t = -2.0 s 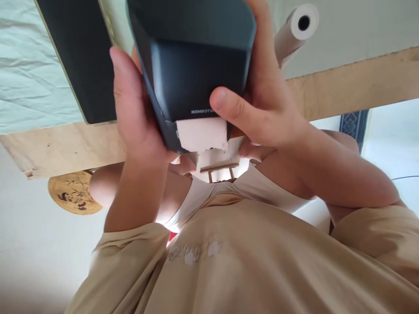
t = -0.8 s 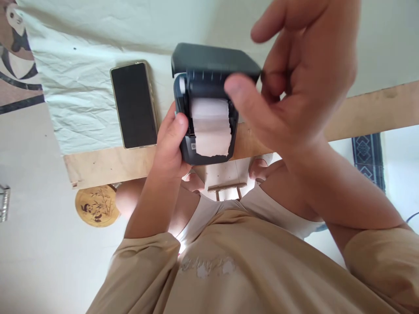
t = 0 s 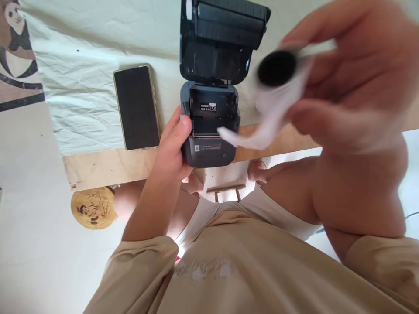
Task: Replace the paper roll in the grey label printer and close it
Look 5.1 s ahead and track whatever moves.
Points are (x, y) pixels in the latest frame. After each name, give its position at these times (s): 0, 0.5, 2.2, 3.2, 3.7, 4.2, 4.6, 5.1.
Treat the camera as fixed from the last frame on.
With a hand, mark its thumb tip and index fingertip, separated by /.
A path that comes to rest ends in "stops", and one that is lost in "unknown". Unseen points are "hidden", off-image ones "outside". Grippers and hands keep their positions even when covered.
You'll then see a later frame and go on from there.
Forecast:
grey label printer: (209, 113) (213, 110) (211, 113) (212, 117) (216, 116) (214, 123) stops
thin paper roll with wide black core: (278, 87) (334, 53) (302, 60) stops
thick paper roll with narrow core: (275, 95) (275, 95) (226, 116) (216, 127) (217, 130) (220, 152) stops
left hand: (181, 112)/(203, 105) (184, 107)/(207, 100) (185, 117)/(205, 103) (210, 148)/(194, 92) (211, 148)/(191, 91) (212, 150)/(196, 91) (204, 136)/(202, 100) (204, 134)/(200, 100)
right hand: (239, 97)/(243, 80) (305, 64)/(320, 59) (227, 118)/(222, 108) (232, 142)/(234, 130) (245, 115)/(235, 83) unknown

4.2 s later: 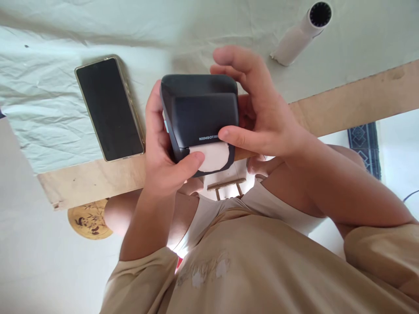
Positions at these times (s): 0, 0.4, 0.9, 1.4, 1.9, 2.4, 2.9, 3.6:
grey label printer: (200, 122) (200, 123) (200, 122) (202, 123) (205, 125) (202, 118) (201, 114) (204, 116)
thick paper roll with narrow core: (211, 157) (210, 159) (209, 158) (209, 154) (207, 162) (207, 130) (205, 117) (316, 42)
left hand: (201, 156)/(172, 82) (189, 141)/(182, 95) (189, 138)/(180, 94) (152, 107)/(184, 95) (160, 111)/(186, 105) (153, 110)/(188, 94) (175, 117)/(189, 94) (177, 119)/(194, 102)

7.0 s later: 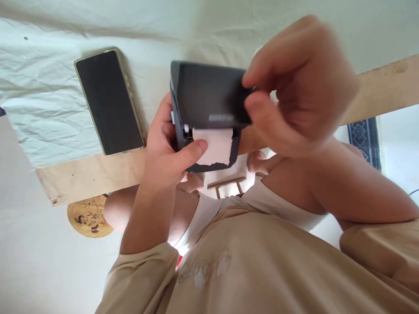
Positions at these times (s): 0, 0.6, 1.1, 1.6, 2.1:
thin paper roll with wide black core: (213, 144) (212, 158) stops
left hand: (207, 147)/(195, 99) (196, 134)/(191, 89) (194, 142)/(190, 89) stops
right hand: (248, 108)/(237, 89) (219, 136)/(212, 78) unknown

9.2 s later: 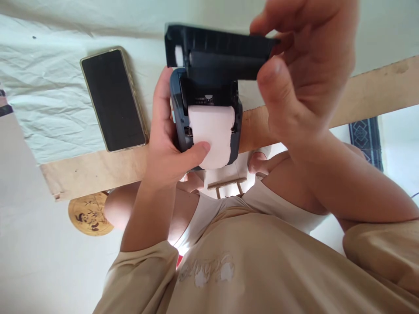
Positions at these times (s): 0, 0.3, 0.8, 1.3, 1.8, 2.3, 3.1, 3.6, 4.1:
grey label printer: (207, 109) (202, 106) (202, 107) (201, 110) (202, 114) (202, 112) (205, 98) (208, 104) (208, 105)
thick paper roll with narrow core: (211, 124) (210, 127) (211, 138) (212, 151) (209, 152) (208, 150) (208, 116) (209, 112) (356, 20)
left hand: (210, 153)/(178, 69) (207, 157)/(163, 67) (206, 162)/(162, 66) (194, 140)/(175, 76) (188, 124)/(189, 90) (156, 95)/(188, 85) (178, 111)/(191, 79) (178, 106)/(202, 95) (174, 106)/(199, 88)

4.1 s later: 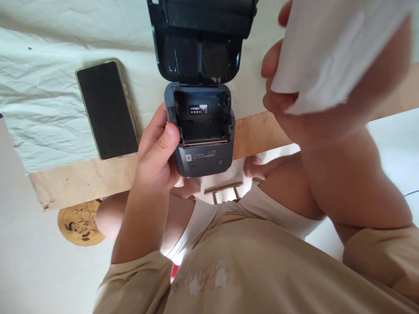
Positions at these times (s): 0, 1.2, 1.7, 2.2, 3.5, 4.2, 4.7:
grey label printer: (200, 118) (200, 118) (201, 119) (200, 121) (205, 121) (194, 128) (199, 128)
thin paper roll with wide black core: hidden (286, 50) (338, 29) (219, 120) (208, 136) (202, 167) (201, 168)
thick paper roll with narrow core: (327, 48) (254, 83) stops
left hand: (166, 121)/(191, 102) (168, 119)/(194, 104) (171, 122)/(193, 105) (171, 122)/(193, 110) (205, 165)/(177, 87) (184, 146)/(175, 96) (186, 147)/(184, 96)
right hand: outside/(251, 47) (280, 77)/(280, 30) outside (222, 130)/(201, 106) unknown

